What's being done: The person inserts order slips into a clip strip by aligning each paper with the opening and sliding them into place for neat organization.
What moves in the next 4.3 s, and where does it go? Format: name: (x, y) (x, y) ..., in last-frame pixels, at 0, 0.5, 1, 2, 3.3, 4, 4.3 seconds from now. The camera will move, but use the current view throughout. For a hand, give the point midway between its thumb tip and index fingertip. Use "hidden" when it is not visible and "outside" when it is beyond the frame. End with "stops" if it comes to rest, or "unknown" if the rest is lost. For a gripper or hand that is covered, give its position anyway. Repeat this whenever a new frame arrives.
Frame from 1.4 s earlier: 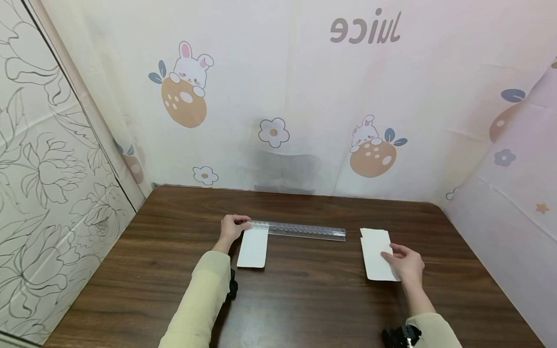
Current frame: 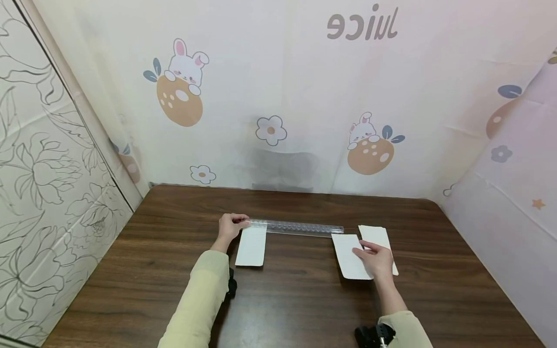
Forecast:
white lined paper slip: (352, 256) (347, 255) (341, 252) (336, 247) (327, 246) (322, 245) (320, 246)
right hand: (367, 247) (363, 246) (357, 244) (352, 240) (344, 240) (337, 240) (335, 240)

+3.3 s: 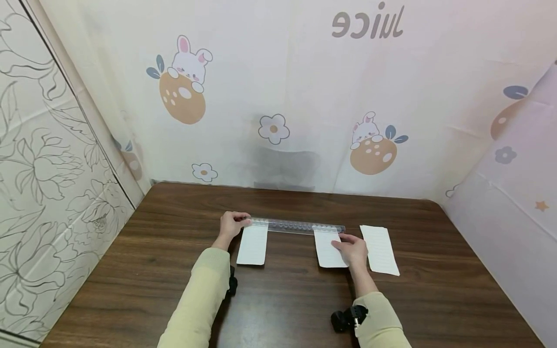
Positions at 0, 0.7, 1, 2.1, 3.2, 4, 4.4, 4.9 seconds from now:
white lined paper slip: (329, 246) (323, 245) (322, 246) (311, 244) (303, 243) (299, 243) (296, 242) (294, 242)
right hand: (345, 240) (339, 240) (337, 240) (326, 238) (318, 238) (313, 237) stops

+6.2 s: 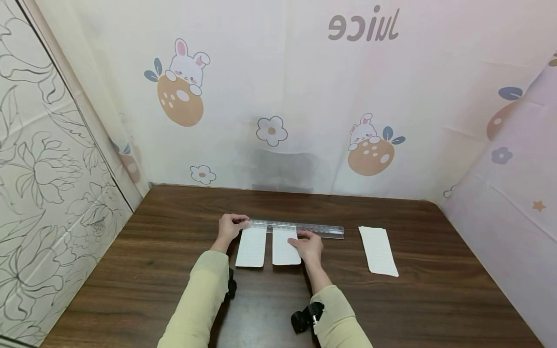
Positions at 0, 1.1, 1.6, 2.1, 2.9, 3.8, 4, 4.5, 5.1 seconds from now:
right hand: (301, 237) (296, 237) (295, 235) (297, 237) (301, 237) (331, 235) (339, 236) (359, 240) (383, 241)

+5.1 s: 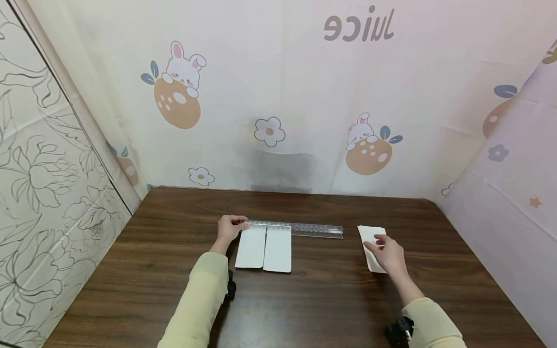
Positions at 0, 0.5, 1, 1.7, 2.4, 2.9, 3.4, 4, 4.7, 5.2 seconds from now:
white lined paper slip: (377, 249) (377, 250) (377, 250) (377, 249) (378, 250) (377, 247) (376, 246) (369, 249) (359, 254) (353, 257)
right hand: (381, 241) (388, 240) (391, 244) (392, 245) (393, 244) (396, 240) (393, 239) (387, 241) (376, 247) (369, 250)

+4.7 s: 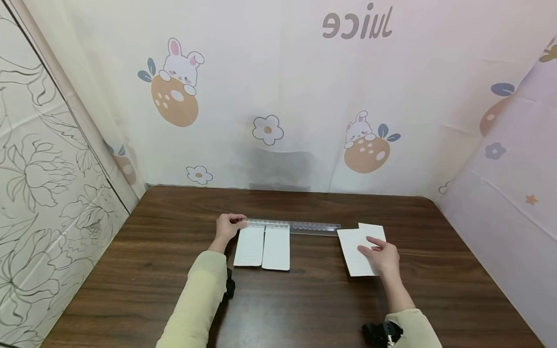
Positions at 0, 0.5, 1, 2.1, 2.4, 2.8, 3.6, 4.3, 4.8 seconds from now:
white lined paper slip: (358, 252) (352, 254) (344, 254) (333, 247) (333, 246) (331, 246) (326, 246) (322, 245) (319, 245)
right hand: (374, 245) (367, 248) (360, 248) (349, 242) (348, 241) (347, 240) (342, 240) (338, 239) (334, 239)

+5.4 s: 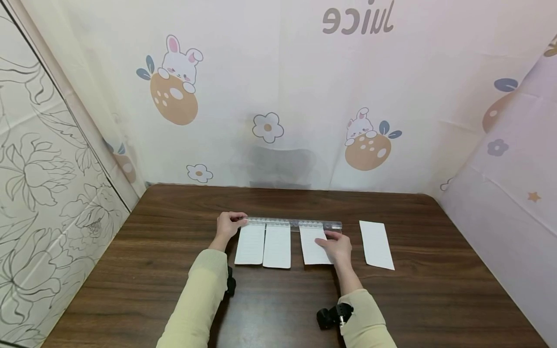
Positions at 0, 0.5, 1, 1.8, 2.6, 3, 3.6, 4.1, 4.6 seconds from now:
right hand: (329, 237) (327, 238) (326, 238) (321, 238) (320, 238) (320, 238) (323, 238) (340, 238) (361, 235)

